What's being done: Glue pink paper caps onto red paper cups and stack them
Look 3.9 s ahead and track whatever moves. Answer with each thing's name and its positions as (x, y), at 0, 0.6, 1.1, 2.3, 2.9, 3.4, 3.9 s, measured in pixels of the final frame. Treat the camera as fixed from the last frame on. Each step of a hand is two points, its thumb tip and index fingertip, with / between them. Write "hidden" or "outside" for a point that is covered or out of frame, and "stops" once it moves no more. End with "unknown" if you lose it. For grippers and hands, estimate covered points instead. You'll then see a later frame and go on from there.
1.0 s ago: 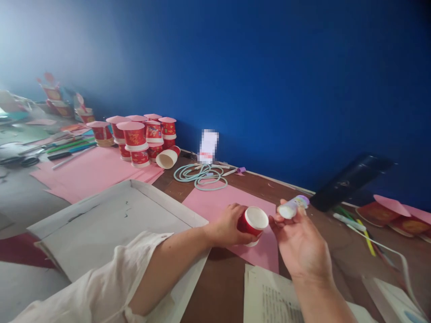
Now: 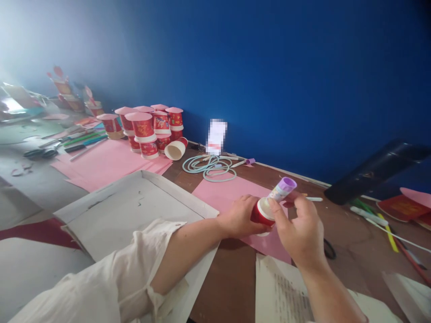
purple glue stick: (280, 192) (285, 196) (308, 200) (288, 193) (286, 192) (302, 199) (304, 202)
left hand: (274, 231)/(264, 211) (272, 231)/(263, 212) (272, 227)/(262, 204) (272, 228)/(262, 205) (271, 228)/(261, 206) (273, 229)/(262, 204) (279, 229)/(262, 188)
right hand: (272, 202)/(280, 196) (272, 204)/(280, 201) (312, 196)/(304, 197) (278, 204)/(279, 199) (277, 206)/(277, 202) (301, 199)/(297, 207) (304, 199)/(299, 199)

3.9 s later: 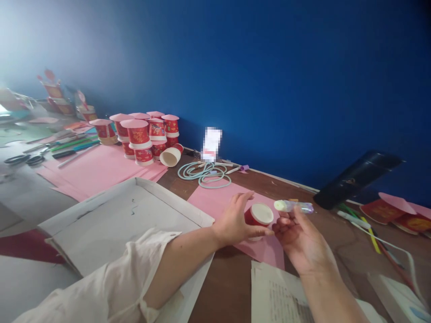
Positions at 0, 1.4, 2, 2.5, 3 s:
purple glue stick: (295, 207) (309, 209) (309, 210) (305, 210) (299, 212)
pale piece of solid glue: hidden (265, 204) (264, 206) (266, 212) (266, 214)
left hand: (272, 235)/(256, 195) (269, 211)/(262, 202) (267, 212)/(261, 203) (274, 224)/(267, 209) (275, 227)/(262, 204)
right hand: (295, 205)/(290, 205) (297, 212)/(293, 211) (298, 212)/(295, 209) (290, 215)/(289, 209) (284, 217)/(287, 207)

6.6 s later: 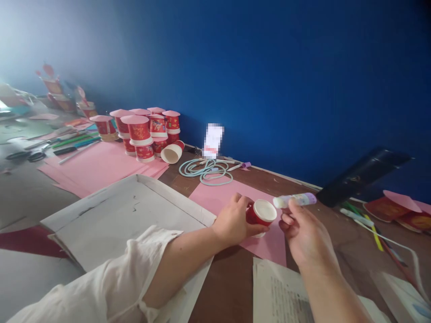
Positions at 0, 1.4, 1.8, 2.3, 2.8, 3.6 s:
purple glue stick: (296, 200) (341, 222) (352, 222) (343, 215) (350, 217) (345, 220)
left hand: (269, 231)/(253, 207) (270, 232)/(252, 199) (270, 235)/(253, 203) (271, 236)/(254, 204) (271, 237)/(253, 204) (263, 242)/(251, 188)
right hand: (289, 199)/(287, 204) (335, 223)/(322, 216) (343, 223)/(329, 215) (345, 221)/(338, 211) (348, 226)/(343, 212) (258, 228)/(267, 200)

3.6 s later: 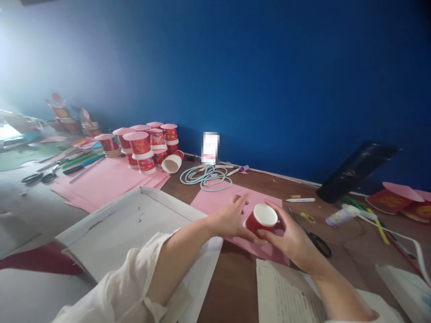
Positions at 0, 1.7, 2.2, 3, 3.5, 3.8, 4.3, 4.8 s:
red paper cup: (262, 222) (309, 204) (311, 205) (280, 206) (254, 203) (224, 206) (222, 208) (220, 208)
pink paper sheet: (239, 214) (250, 214) (246, 213) (248, 212) (252, 211) stops
left hand: (263, 242)/(249, 191) (218, 190)/(220, 190) (203, 188)/(202, 187) (230, 223)/(230, 212) (205, 193)/(209, 186) (200, 190)/(204, 185) (204, 191)/(207, 188) (204, 192)/(207, 187)
right hand: (258, 229)/(265, 201) (306, 201)/(313, 201) (305, 202)/(315, 204) (275, 209)/(287, 202) (250, 208)/(260, 194) (220, 211)/(230, 196) (218, 213)/(228, 199) (217, 213)/(226, 199)

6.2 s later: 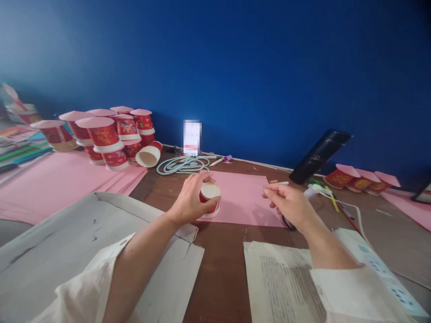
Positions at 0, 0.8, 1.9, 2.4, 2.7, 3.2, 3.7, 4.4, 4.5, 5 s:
white pen: (217, 161) (217, 161) (217, 161) (220, 160) (241, 155) (238, 212) (223, 216) (217, 219) (217, 219) (229, 215)
right hand: (264, 190)/(262, 189) (219, 167)/(219, 169) (221, 150)/(227, 154) (215, 156)/(218, 158) (236, 156)/(235, 161) (228, 214)/(228, 211) (214, 221)/(209, 214) (210, 224)/(205, 216) (210, 223)/(206, 216) (219, 219)/(218, 216)

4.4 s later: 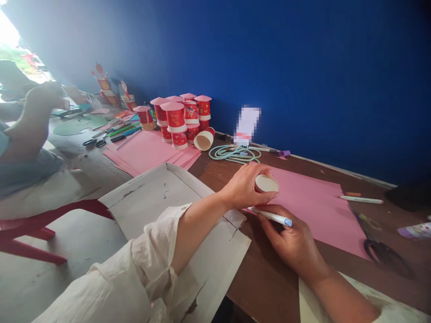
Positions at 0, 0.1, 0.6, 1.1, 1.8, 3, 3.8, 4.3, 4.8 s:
white pen: (271, 216) (271, 216) (287, 217) (295, 209) (292, 195) (277, 169) hidden hidden (276, 156)
right hand: (262, 218)/(258, 209) (262, 218)/(258, 209) (274, 217)/(272, 214) (284, 208)/(285, 218) (283, 194)/(287, 209) (265, 175)/(268, 180) (254, 176)/(258, 177) (252, 171)/(252, 169) (265, 164)/(267, 165)

